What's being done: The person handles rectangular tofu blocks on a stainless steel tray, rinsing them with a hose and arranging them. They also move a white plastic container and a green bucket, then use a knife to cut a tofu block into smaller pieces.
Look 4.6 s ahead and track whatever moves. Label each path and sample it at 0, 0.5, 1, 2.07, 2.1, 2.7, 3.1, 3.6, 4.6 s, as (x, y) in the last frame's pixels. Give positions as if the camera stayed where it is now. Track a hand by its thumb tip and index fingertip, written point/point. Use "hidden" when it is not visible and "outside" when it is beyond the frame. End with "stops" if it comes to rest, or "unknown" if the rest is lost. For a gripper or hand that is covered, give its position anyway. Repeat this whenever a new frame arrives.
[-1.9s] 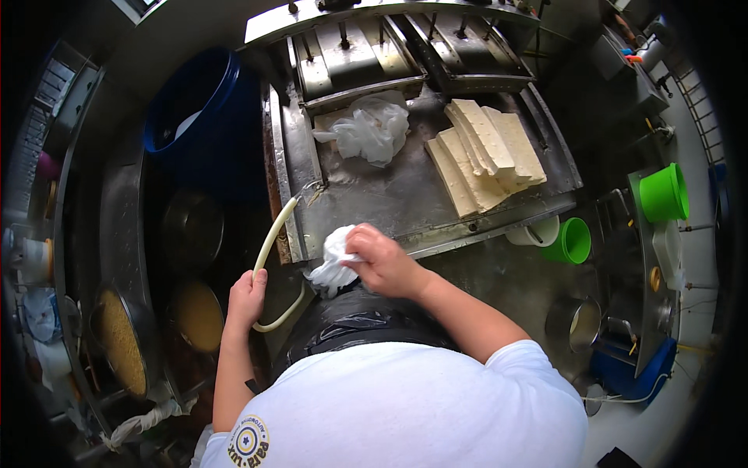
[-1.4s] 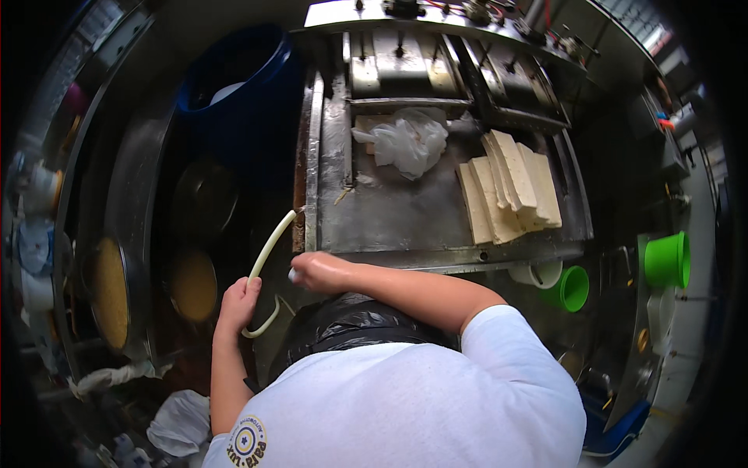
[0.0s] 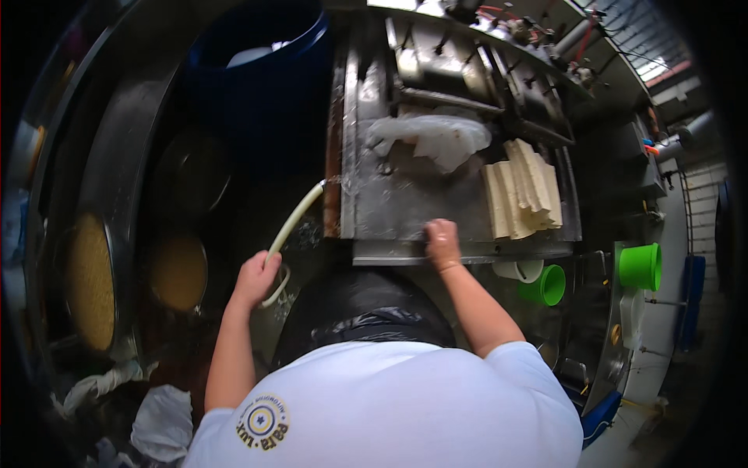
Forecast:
pale yellow water hose: (283, 234) (255, 242) (302, 245) (478, 265) (480, 264) (505, 252) (519, 252) (516, 276) (445, 288)
left hand: (278, 256)/(270, 269) (254, 249)/(245, 260) (299, 267)/(288, 278) (466, 274)/(450, 277) (468, 272)/(451, 276) (496, 257)/(475, 265) (512, 260)/(490, 267) (511, 289)/(490, 300) (430, 309)/(422, 323)
right hand: (430, 233)/(427, 228) (442, 252)/(446, 251) (447, 250)/(444, 247) (478, 262)/(482, 250) (482, 261)/(485, 250) (539, 250)/(545, 245) (551, 246)/(556, 243) (548, 242)/(553, 243) (479, 265)/(476, 269)

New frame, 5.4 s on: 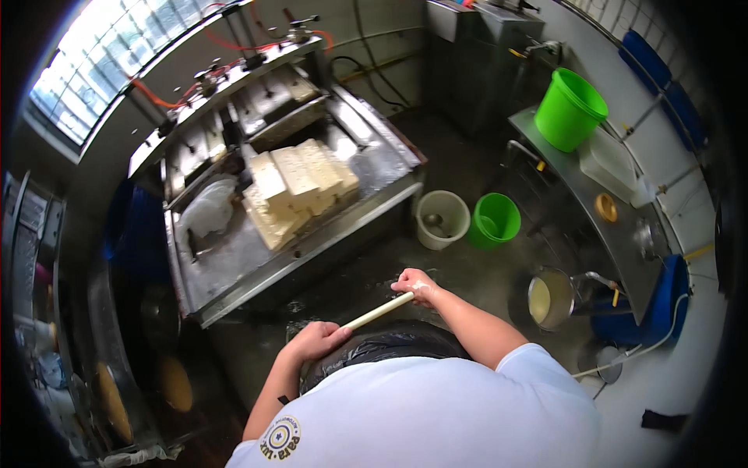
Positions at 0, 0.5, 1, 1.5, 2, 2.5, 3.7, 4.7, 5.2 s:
pale yellow water hose: (368, 317) (466, 265) (487, 197) (506, 202) (513, 239) (502, 220) (507, 224) (517, 212) (520, 212)
white rectangular plastic lid: hidden (606, 150) (606, 150) (606, 150) (607, 151) (652, 120) (577, 90) stops
round yellow jar lid: (607, 208) (607, 208) (607, 208) (607, 208) (607, 208) (607, 208) (607, 208) (644, 171) (645, 177)
left hand: (345, 330)/(337, 340) (453, 269)/(433, 279) (484, 200)/(468, 214) (505, 207)/(492, 222) (514, 251)/(505, 267) (503, 234)/(494, 251) (506, 237)/(496, 253) (519, 221)/(509, 239) (523, 219)/(516, 236)
right hand: (390, 288)/(395, 286) (499, 248)/(493, 251) (562, 232)/(560, 233) (591, 167)/(591, 187) (599, 163)/(597, 174) (645, 140)/(646, 145) (583, 195)/(588, 186) (634, 178)/(637, 182) (632, 180)/(635, 177)

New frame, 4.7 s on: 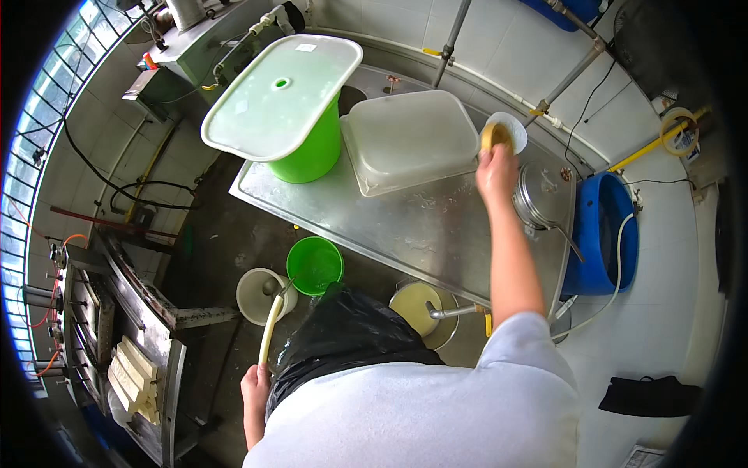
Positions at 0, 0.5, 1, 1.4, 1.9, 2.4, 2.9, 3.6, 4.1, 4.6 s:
pale yellow water hose: (268, 337) (266, 342) (267, 345) (270, 359) (265, 380) (259, 365) (260, 368) (212, 392) outside outside
white rectangular plastic container: (411, 142) (411, 142) (411, 142) (408, 138) (414, 130) (441, 182) (483, 241) (460, 216) (66, 367) (126, 457)
round yellow jar lid: (496, 138) (513, 128) (512, 137) (512, 137) (512, 137) (512, 137) (512, 137) hidden hidden hidden
left hand: (262, 361)/(266, 375) (261, 361)/(266, 378) (264, 369)/(268, 384) (266, 382)/(267, 396) (264, 403)/(269, 416) (257, 386)/(263, 398) (258, 392)/(264, 403) (218, 409)/(233, 413) outside outside
right hand: (482, 152)/(491, 154) (493, 136)/(498, 127) (397, 239)/(401, 223) (370, 188)/(374, 185) (386, 168)/(396, 165) (411, 236)/(421, 237) (461, 290)/(464, 295) (472, 160)/(479, 160) (118, 369)/(114, 357) (139, 437)/(138, 436)

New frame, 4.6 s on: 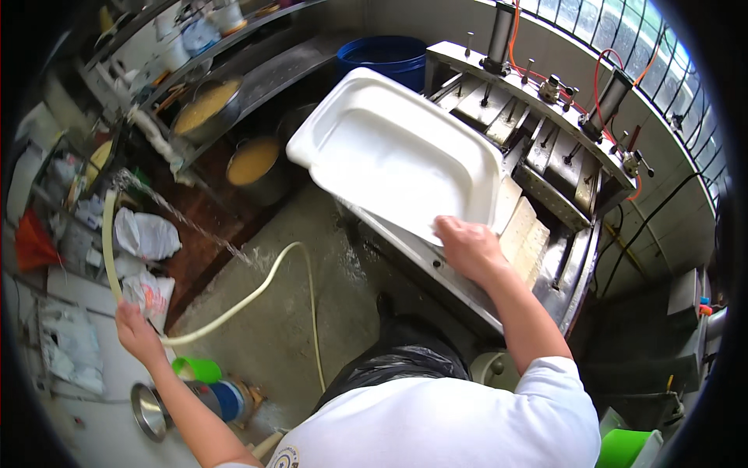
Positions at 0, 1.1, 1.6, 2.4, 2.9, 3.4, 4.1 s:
pale yellow water hose: (117, 287) (317, 186) (322, 191) (337, 182) (336, 173) (321, 161) (329, 165)
translucent white plastic bag: hidden (418, 144) (426, 145) (421, 136) (401, 100) (372, 149) (429, 94)
white rectangular plastic container: (400, 158) (389, 174) stops
rectangular tofu block: hidden (431, 128) hidden hidden (409, 71) (378, 122) (389, 159)
left hand: (123, 300)/(137, 304) (303, 198)/(298, 218) (309, 204)/(308, 219) (325, 195)/(323, 212) (328, 186)/(324, 199) (316, 176)/(314, 190) (320, 174)/(318, 192)
right hand: (449, 236)/(446, 228) (434, 160)/(437, 136) (436, 160)/(457, 143) (443, 149)/(447, 121) (435, 97)/(424, 58) (402, 148)/(394, 114) (438, 65)/(435, 58)

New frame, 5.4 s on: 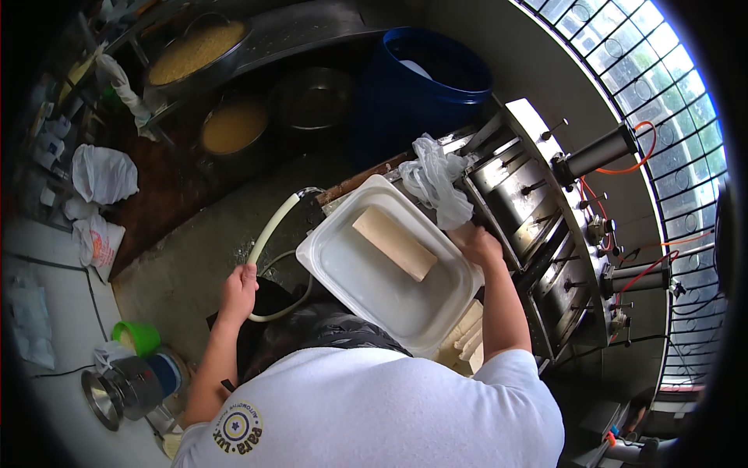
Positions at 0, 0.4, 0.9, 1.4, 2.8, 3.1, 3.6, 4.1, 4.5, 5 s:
pale yellow water hose: (262, 241) (212, 238) (175, 206) (188, 175) (236, 105) (248, 94) (244, 91) (228, 98) (257, 96) (263, 127)
white rectangular plastic container: (389, 264) (389, 264) (389, 264) (389, 264) (386, 304) (388, 229) (387, 26) (393, 7) (384, 5) (384, 5)
rectangular tofu block: (394, 243) (394, 243) (394, 243) (394, 243) (404, 291) (415, 217) (398, 15) outside stops
rectangular tofu block: (463, 234) (461, 238) (363, 259) (369, 259) (388, 288) (397, 213) (378, 16) (378, 1) stops
left hand: (250, 264)/(253, 278) (202, 260)/(206, 276) (165, 225)/(171, 240) (175, 190)/(177, 209) (228, 110)/(218, 127) (238, 99)/(227, 113) (231, 96)/(223, 111) (213, 107)/(207, 122) (236, 102)/(229, 114) (242, 125)/(233, 134)
right hand: (464, 247)/(479, 234) (469, 270)/(481, 237) (383, 272)/(400, 256) (377, 286)/(396, 257) (343, 389)/(352, 384) (328, 331)/(335, 327) (387, 66)/(399, 68) (394, 8)/(403, 18) (309, 76)/(308, 79) (317, 129)/(321, 129)

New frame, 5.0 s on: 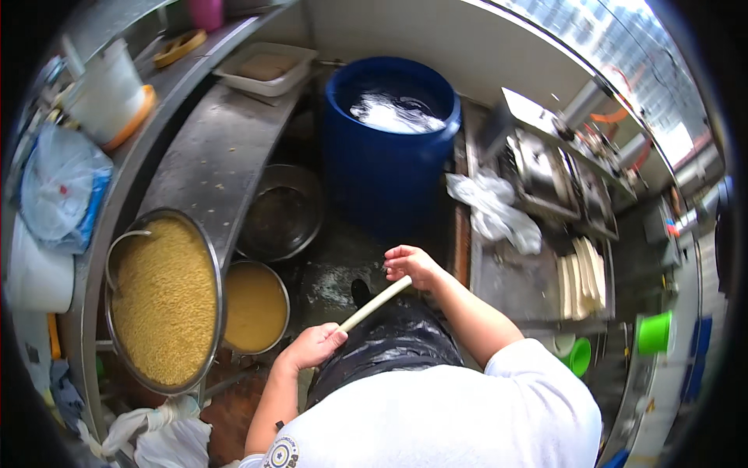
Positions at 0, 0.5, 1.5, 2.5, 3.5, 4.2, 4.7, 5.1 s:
pale yellow water hose: (363, 312) (382, 279) (422, 329) outside outside outside outside outside
translucent white plastic bag: (494, 208) (494, 208) (502, 232) (375, 340) outside outside outside outside
left hand: (346, 332)/(337, 344) (367, 312)/(366, 324) (420, 362)/(411, 373) outside outside outside outside outside
right hand: (386, 260)/(386, 254) (433, 259)/(438, 249) (507, 236)/(506, 218) (381, 332)/(370, 317) outside outside outside outside

